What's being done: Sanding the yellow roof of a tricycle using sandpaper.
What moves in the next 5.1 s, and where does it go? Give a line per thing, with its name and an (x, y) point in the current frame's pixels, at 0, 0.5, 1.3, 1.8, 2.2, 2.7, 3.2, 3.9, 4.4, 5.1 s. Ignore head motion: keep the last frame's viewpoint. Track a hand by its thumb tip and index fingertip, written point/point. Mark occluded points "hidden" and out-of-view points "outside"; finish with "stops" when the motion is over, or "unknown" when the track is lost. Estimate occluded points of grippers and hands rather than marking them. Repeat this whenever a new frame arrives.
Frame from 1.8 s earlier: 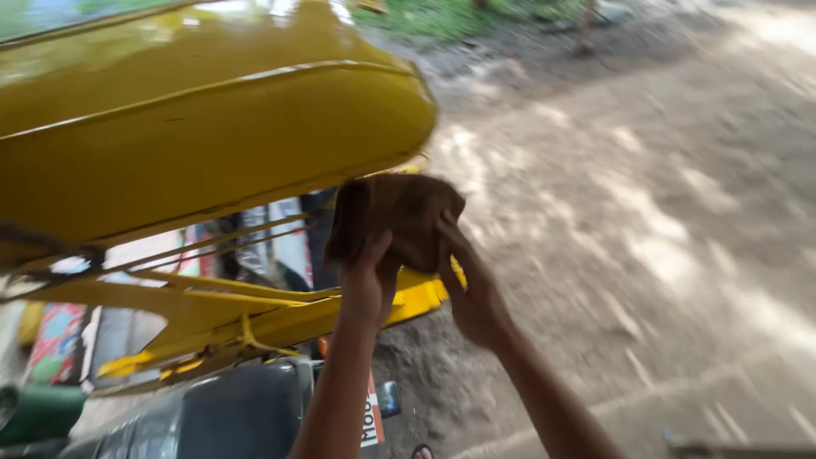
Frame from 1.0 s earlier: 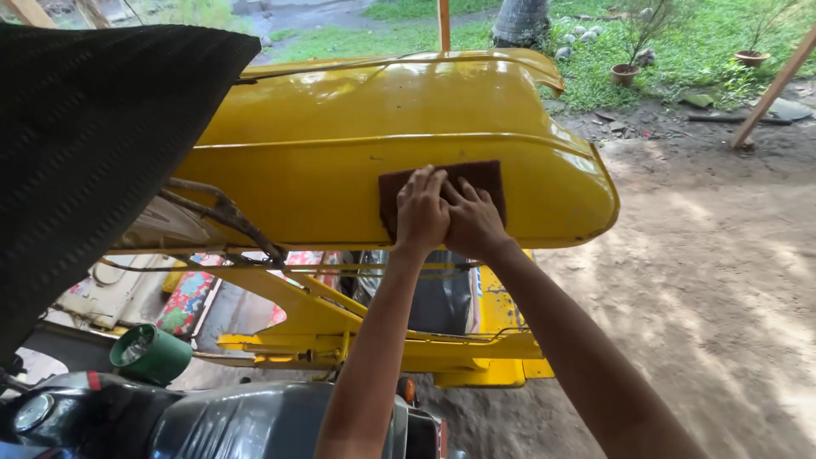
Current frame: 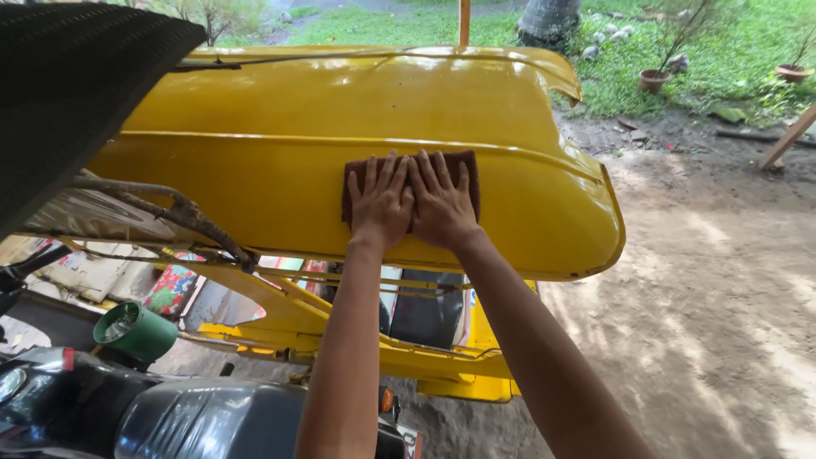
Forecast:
brown sandpaper pad: (411, 190) (398, 230) (408, 155) (409, 129) (412, 150) (406, 211) (403, 211) (407, 146) (408, 122) (409, 152)
left hand: (409, 190)/(403, 158) (394, 234)/(391, 197) (405, 148)/(403, 121) (408, 114)/(404, 95) (411, 141)/(407, 116) (408, 211)/(403, 173) (406, 203)/(403, 170) (412, 136)/(410, 114) (415, 106)/(410, 90) (414, 142)/(410, 118)
right hand: (412, 201)/(412, 157) (396, 240)/(401, 199) (406, 159)/(413, 120) (409, 127)/(412, 99) (414, 151)/(415, 119) (409, 217)/(410, 172) (406, 219)/(412, 177) (410, 151)/(419, 114) (414, 121)/(419, 93) (415, 155)/(418, 120)

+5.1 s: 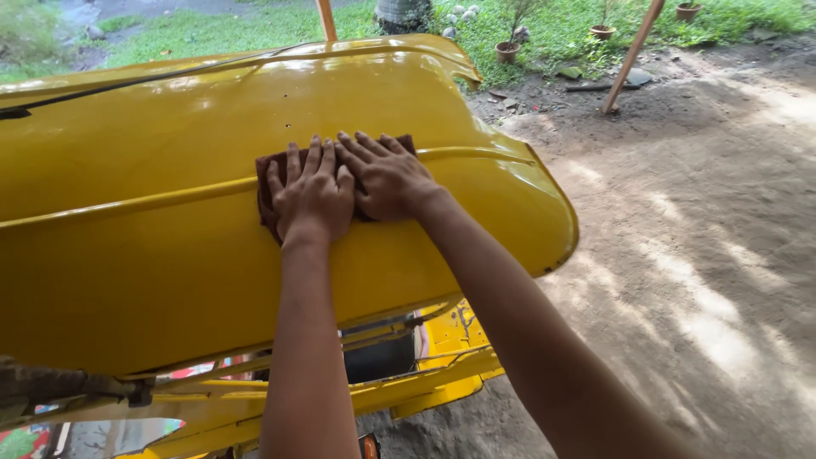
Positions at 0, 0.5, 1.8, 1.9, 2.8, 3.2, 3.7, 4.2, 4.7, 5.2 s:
brown sandpaper pad: (338, 184) (370, 267) (365, 175) (360, 166) (361, 154) (381, 193) (414, 267) (407, 242) (380, 182) (365, 145)
left hand: (343, 170)/(326, 140) (373, 260)/(350, 216) (357, 160)/(340, 131) (355, 149)/(337, 123) (356, 138)/(336, 115) (378, 181)/(357, 150) (409, 260)/(385, 217) (402, 234)/(381, 191) (374, 165)/(357, 136) (359, 125)/(343, 107)
right hand: (349, 186)/(339, 142) (379, 279)/(365, 221) (367, 179)/(356, 134) (362, 165)/(350, 122) (366, 151)/(350, 114) (387, 192)/(370, 148) (421, 279)/(404, 225) (411, 247)/(396, 195) (383, 183)/(371, 137) (370, 140)/(357, 105)

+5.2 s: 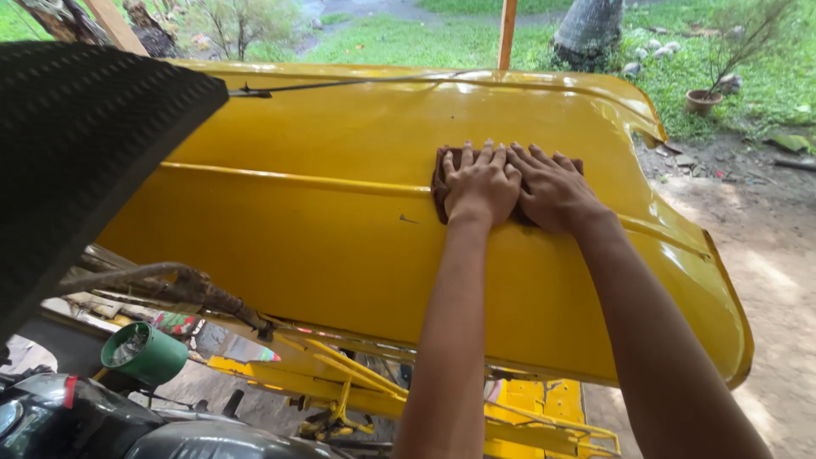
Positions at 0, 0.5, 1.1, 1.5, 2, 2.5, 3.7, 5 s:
brown sandpaper pad: (507, 187) (514, 219) (517, 300) (518, 320) (519, 297) (522, 262) (530, 182) (558, 344)
left hand: (508, 168)/(498, 145) (513, 206)/(502, 175) (517, 292)/(511, 244) (517, 311)/(515, 262) (518, 287)/(516, 240) (521, 247)/(515, 207) (532, 165)/(523, 139) (560, 338)/(554, 278)
right hand: (514, 185)/(513, 146) (520, 221)/(516, 180) (522, 309)/(523, 253) (523, 329)/(526, 271) (524, 303)/(527, 248) (526, 264)/(528, 216) (536, 179)/(535, 147) (563, 353)/(570, 294)

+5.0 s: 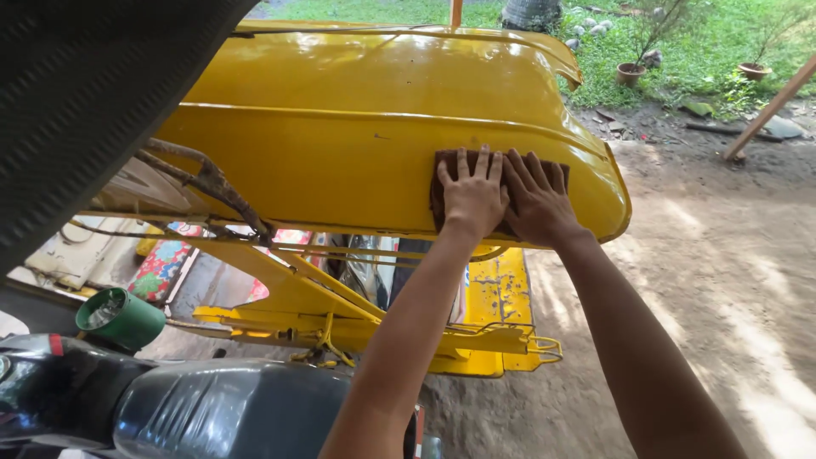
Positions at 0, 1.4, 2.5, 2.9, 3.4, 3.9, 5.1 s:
brown sandpaper pad: (500, 195) (506, 107) (530, 160) (534, 187) (532, 188) (527, 133) (539, 122)
left hand: (501, 190)/(496, 151) (503, 88)/(499, 70) (528, 151)/(525, 122) (531, 179)/(531, 147) (530, 179)/(531, 148) (527, 118)/(525, 95) (543, 108)/(534, 88)
right hand: (503, 199)/(506, 156) (508, 89)/(510, 75) (533, 147)/(534, 117) (536, 177)/(542, 143) (534, 173)/(541, 140) (532, 116)/(532, 97) (545, 108)/(544, 88)

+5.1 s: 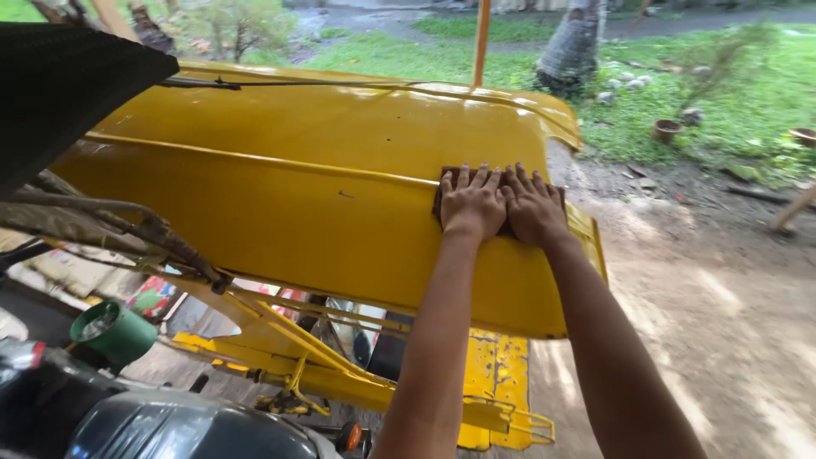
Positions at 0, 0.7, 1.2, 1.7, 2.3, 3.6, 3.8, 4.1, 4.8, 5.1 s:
brown sandpaper pad: (500, 204) (492, 300) (494, 247) (500, 180) (503, 176) (509, 259) (507, 223) (504, 182) (508, 188) (512, 224)
left hand: (500, 192)/(496, 168) (490, 297)/(494, 259) (493, 236)/(497, 204) (501, 165)/(496, 143) (505, 166)/(498, 142) (511, 256)/(513, 221) (508, 216)/(508, 184) (503, 173)/(498, 150) (508, 181)/(504, 157) (512, 223)/(512, 193)
right hand: (506, 190)/(511, 167) (494, 294)/(512, 255) (499, 232)/(511, 202) (503, 167)/(505, 146) (506, 165)/(508, 143) (515, 247)/(525, 215) (511, 208)/(519, 181) (505, 168)/(505, 146) (512, 177)/(514, 153) (519, 212)/(527, 185)

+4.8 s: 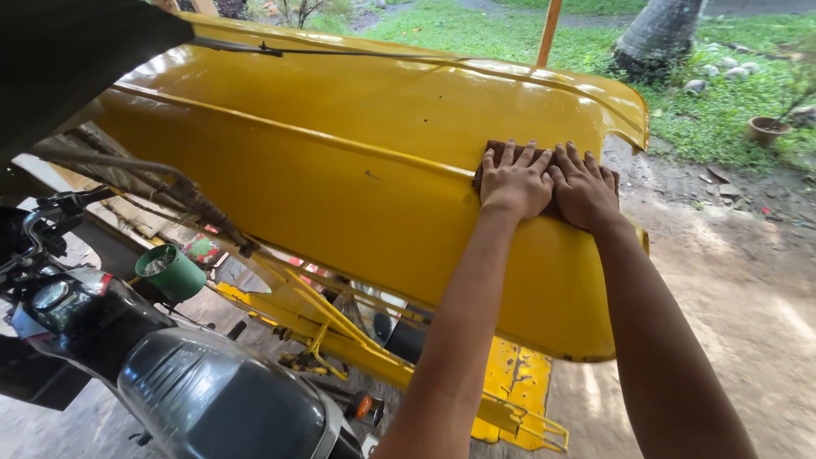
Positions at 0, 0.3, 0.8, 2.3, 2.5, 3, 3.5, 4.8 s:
brown sandpaper pad: (547, 182) (543, 223) (529, 287) (562, 187) (560, 209) (522, 290) (528, 237) (539, 233)
left hand: (547, 175)/(547, 148) (543, 223)/(548, 189) (529, 288)/(540, 250) (568, 180)/(567, 152) (567, 200)/(566, 170) (527, 284)/(537, 247) (532, 226)/(540, 194) (544, 226)/(546, 193)
right hand: (553, 171)/(560, 144) (553, 211)/(568, 182) (534, 279)/(558, 244) (571, 177)/(581, 152) (570, 198)/(582, 172) (523, 299)/(550, 247) (538, 224)/(556, 194) (549, 221)/(561, 191)

